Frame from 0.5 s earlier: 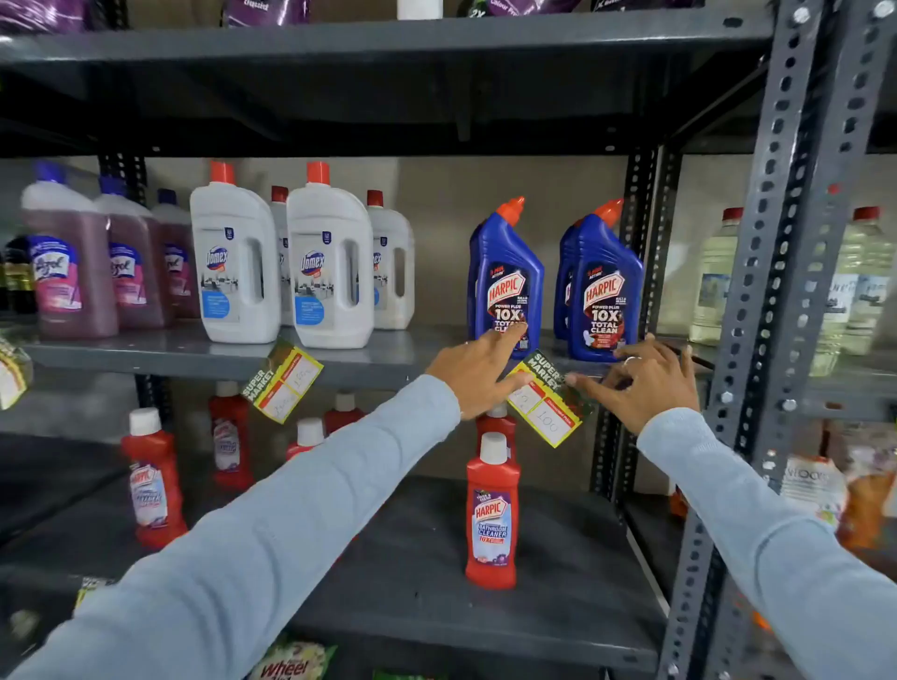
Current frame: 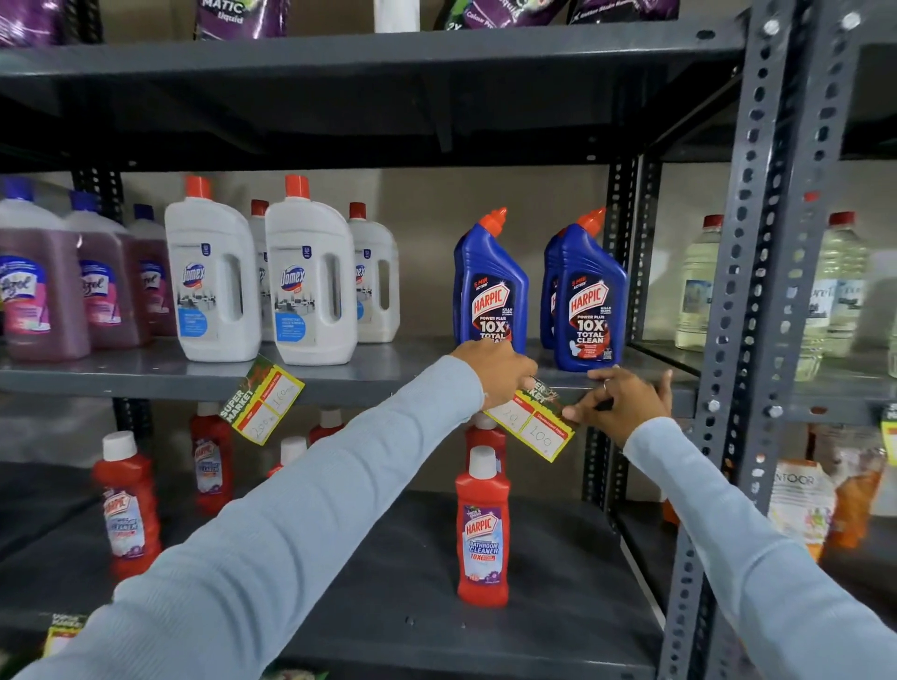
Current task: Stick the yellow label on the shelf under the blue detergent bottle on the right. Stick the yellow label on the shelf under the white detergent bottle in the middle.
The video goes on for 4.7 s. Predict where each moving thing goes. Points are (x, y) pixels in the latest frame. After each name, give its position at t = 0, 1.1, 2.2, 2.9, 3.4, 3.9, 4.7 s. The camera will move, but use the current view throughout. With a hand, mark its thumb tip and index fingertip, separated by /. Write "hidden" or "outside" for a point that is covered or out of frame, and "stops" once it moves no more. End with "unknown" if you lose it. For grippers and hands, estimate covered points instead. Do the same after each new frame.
yellow supermarket price label: (533, 419) (549, 423) (560, 421) stops
yellow supermarket price label: (262, 401) (262, 401) (262, 401) (259, 408) (246, 422) (238, 405) (218, 405)
left hand: (507, 386)/(513, 376) (525, 388)/(508, 385) (232, 414)/(206, 400) (221, 395)/(225, 398) (217, 405)/(216, 406) (223, 385)/(197, 392) (98, 387)/(130, 356)
right hand: (567, 405)/(572, 409) (570, 392)/(583, 396) (302, 384)/(322, 368) (257, 386)/(263, 368) (265, 403)/(280, 402) (258, 378)/(289, 384) (197, 384)/(180, 365)

